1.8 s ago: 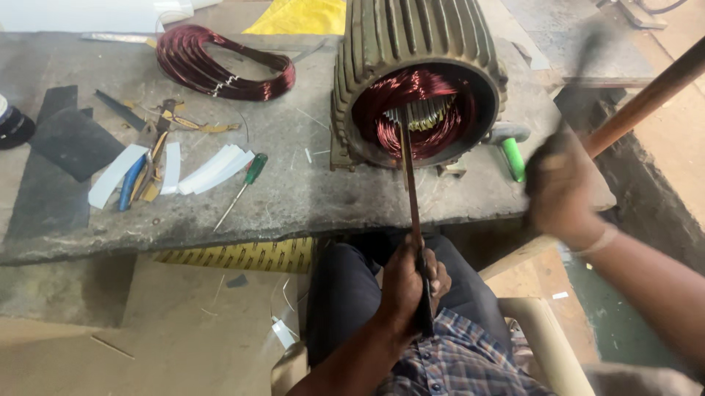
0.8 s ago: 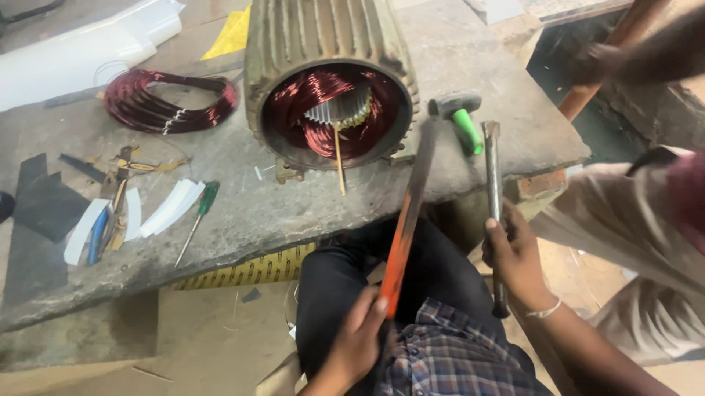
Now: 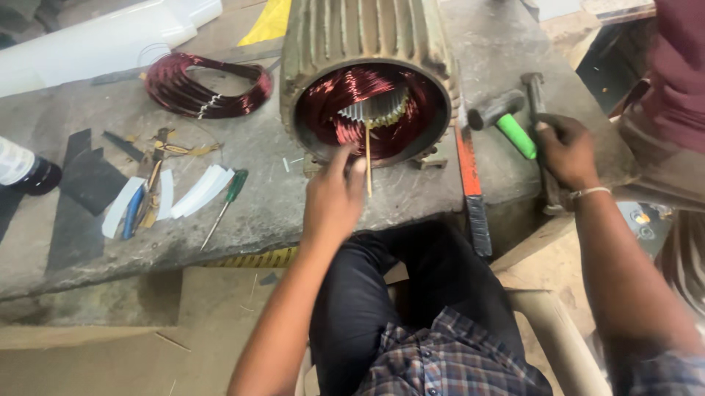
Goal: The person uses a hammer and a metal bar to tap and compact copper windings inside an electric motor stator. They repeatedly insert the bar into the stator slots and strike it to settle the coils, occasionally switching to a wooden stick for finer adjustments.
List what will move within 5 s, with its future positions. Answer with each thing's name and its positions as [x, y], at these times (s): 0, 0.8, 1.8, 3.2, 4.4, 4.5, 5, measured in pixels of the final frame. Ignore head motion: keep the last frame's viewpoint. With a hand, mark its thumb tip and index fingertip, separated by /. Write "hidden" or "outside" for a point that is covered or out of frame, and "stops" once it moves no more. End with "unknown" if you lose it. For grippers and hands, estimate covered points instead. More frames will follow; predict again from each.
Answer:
orange saw blade with black taped handle: [468, 168] [468, 168] [468, 168] [468, 168] [468, 168] [468, 168] [444, 231]
thin wooden stick: [368, 160] [371, 194] [345, 213] [377, 200] [376, 159] stops
left hand: [364, 162]/[355, 145] [381, 161]/[362, 130] [363, 169]/[364, 139] [374, 178]/[352, 159] [452, 241]/[441, 244] [483, 225]/[476, 228] [452, 281]/[446, 279]
right hand: [534, 114]/[533, 106] [551, 109]/[548, 102] [551, 111]/[545, 106] [552, 115]/[543, 116] [557, 111]/[549, 111] [558, 111]/[552, 110] [549, 119]/[560, 108]

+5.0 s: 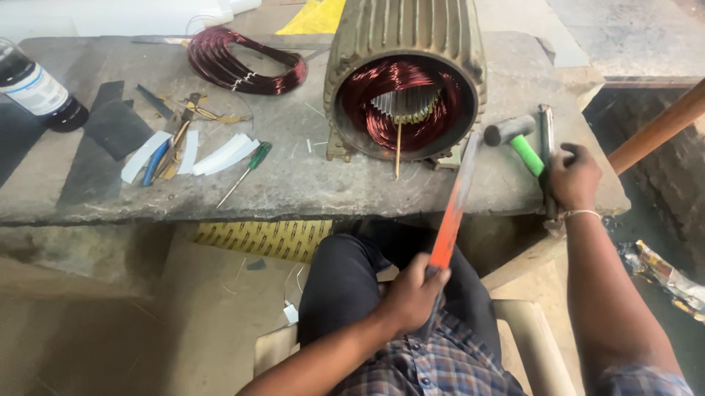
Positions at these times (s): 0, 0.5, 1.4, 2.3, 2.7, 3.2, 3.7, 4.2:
orange saw blade with black taped handle: [452, 220] [368, 251] [404, 196] [402, 193] [403, 193] [405, 187] [412, 189] [413, 199]
steel rod with bolt head used as hammer: [550, 167] [550, 169] [606, 170] [577, 114] [488, 130] [490, 146] [509, 123] [500, 120]
left hand: [450, 270]/[443, 270] [319, 337]/[323, 316] [401, 217]/[416, 247] [401, 219]/[411, 229] [400, 220]/[411, 232] [401, 211]/[412, 223] [406, 209]/[420, 237] [412, 229]/[430, 245]
right hand: [553, 144]/[563, 137] [535, 184]/[562, 155] [586, 180]/[590, 188] [546, 113]/[550, 118] [506, 155]/[513, 150] [499, 170]/[521, 168] [520, 151]/[539, 142] [507, 147]/[517, 133]

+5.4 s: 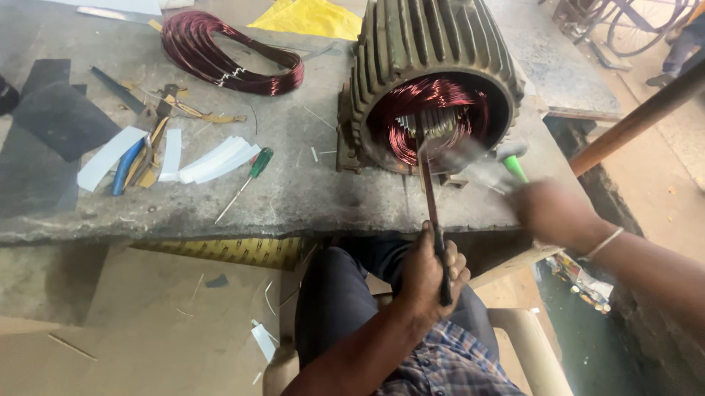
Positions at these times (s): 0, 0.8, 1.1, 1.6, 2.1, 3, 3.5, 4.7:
orange saw blade with black taped handle: [431, 201] [386, 263] [297, 314] [288, 200] [304, 196] stops
steel rod with bolt head used as hammer: [501, 184] [559, 256] [520, 263] [515, 259] [521, 252] stops
thin wooden stick: [421, 165] [421, 165] [421, 165] [421, 165] [422, 157] [408, 216] [409, 213] [424, 168]
left hand: [426, 223]/[444, 241] [343, 325]/[356, 332] [242, 376]/[253, 379] [286, 243]/[276, 255] [430, 151]/[412, 137] [416, 178]/[409, 154] [418, 174]/[413, 155] [418, 165]/[406, 159]
right hand: [521, 193]/[530, 184] [543, 256]/[532, 263] [512, 264]/[505, 270] [505, 256]/[501, 266] [513, 245]/[507, 258] [512, 246]/[506, 257] [512, 246]/[506, 257] [515, 239]/[509, 252]

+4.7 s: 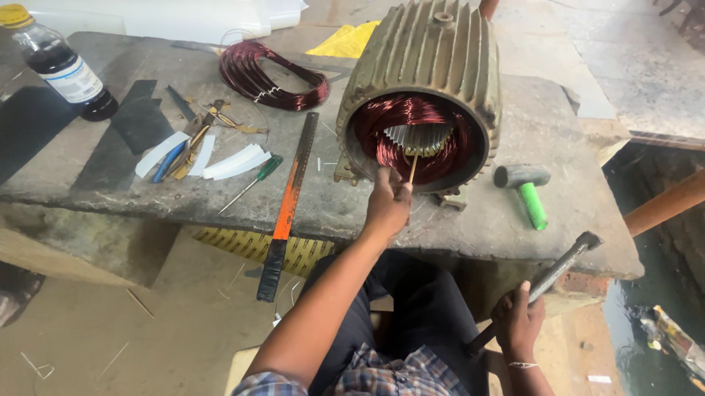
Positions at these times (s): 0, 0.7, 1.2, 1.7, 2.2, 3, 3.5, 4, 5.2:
orange saw blade with black taped handle: [290, 202] [288, 202] [228, 288] [374, 240] [409, 224] [409, 226] [420, 253] [418, 246] [417, 217]
steel rod with bolt head used as hammer: [532, 295] [531, 292] [531, 292] [593, 279] [578, 193] [576, 145] [574, 146] [592, 132] [498, 211]
left hand: [412, 184]/[401, 177] [288, 248]/[269, 233] [194, 369]/[197, 365] [357, 279]/[368, 298] [412, 239]/[424, 266] [411, 250]/[423, 264] [416, 294]/[431, 305] [418, 276]/[428, 290] [421, 228]/[432, 253]
right hand: [526, 280]/[519, 293] [522, 282]/[515, 296] [530, 288]/[513, 296] [581, 290]/[570, 293] [556, 197]/[579, 196] [542, 172]/[556, 153] [541, 189]/[549, 181] [555, 176]/[569, 176] [498, 226]/[524, 219]

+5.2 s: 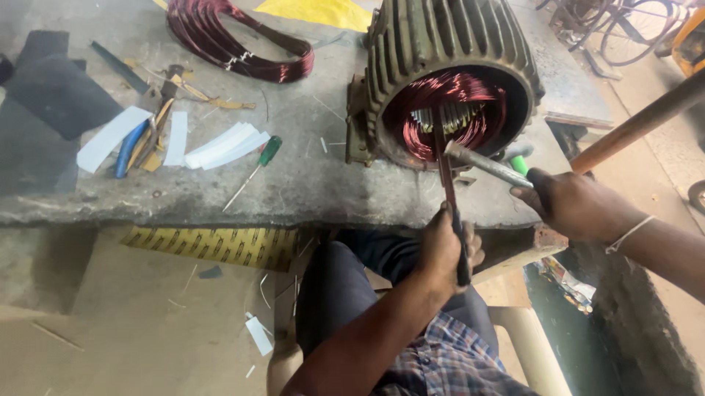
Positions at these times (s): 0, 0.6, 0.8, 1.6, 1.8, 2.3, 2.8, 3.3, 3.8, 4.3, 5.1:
orange saw blade with black taped handle: [449, 192] [454, 215] [451, 210] [452, 193] [449, 190] [449, 208] [446, 219] [436, 225] [433, 221] [395, 255] [458, 251]
steel rod with bolt head used as hammer: [520, 181] [531, 160] [655, 116] [535, 155] [636, 120] [562, 158] [556, 165] [575, 143] [522, 162] [576, 176] [499, 266]
left hand: [447, 203]/[462, 224] [449, 240]/[467, 252] [448, 238]/[462, 249] [446, 201]/[461, 215] [445, 199]/[458, 211] [447, 235]/[462, 247] [444, 241]/[461, 254] [434, 250]/[451, 261] [433, 252]/[447, 262] [377, 306]/[393, 315] [458, 278]/[455, 287]
right hand: [524, 194]/[541, 187] [556, 183]/[564, 170] [596, 140]/[591, 152] [546, 170]/[559, 160] [576, 149]/[574, 153] [536, 181]/[546, 175] [548, 178]/[569, 175] [566, 168]/[587, 163] [517, 191]/[528, 176] [561, 203]/[562, 203] [505, 259]/[493, 270]

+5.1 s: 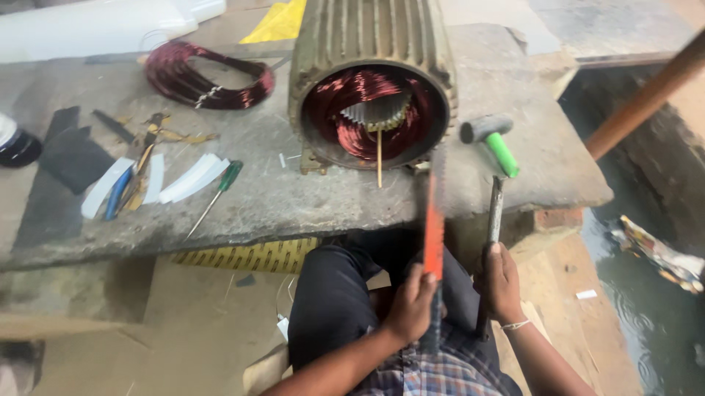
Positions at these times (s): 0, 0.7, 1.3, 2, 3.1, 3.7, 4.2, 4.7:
orange saw blade with black taped handle: [433, 244] [452, 226] [452, 226] [452, 226] [434, 239] [333, 266] [408, 193] [410, 194]
steel rod with bolt head used as hammer: [490, 255] [484, 250] [486, 252] [487, 250] [487, 251] [497, 250] [640, 79] [554, 103]
thin wooden stick: [379, 158] [379, 157] [389, 209] [389, 176] [387, 158] [387, 158] hidden hidden
left hand: [431, 274]/[434, 282] [380, 178]/[383, 139] [403, 268]/[395, 234] [400, 198]/[392, 170] [433, 285]/[437, 282] [302, 347]/[310, 357] [403, 210]/[424, 234] [408, 213]/[427, 232]
right hand: [495, 247]/[485, 260] [484, 243]/[471, 255] [487, 242]/[472, 256] [487, 242]/[474, 257] [488, 242]/[477, 255] [502, 239]/[494, 254] [640, 147]/[640, 147] [558, 118]/[566, 117]

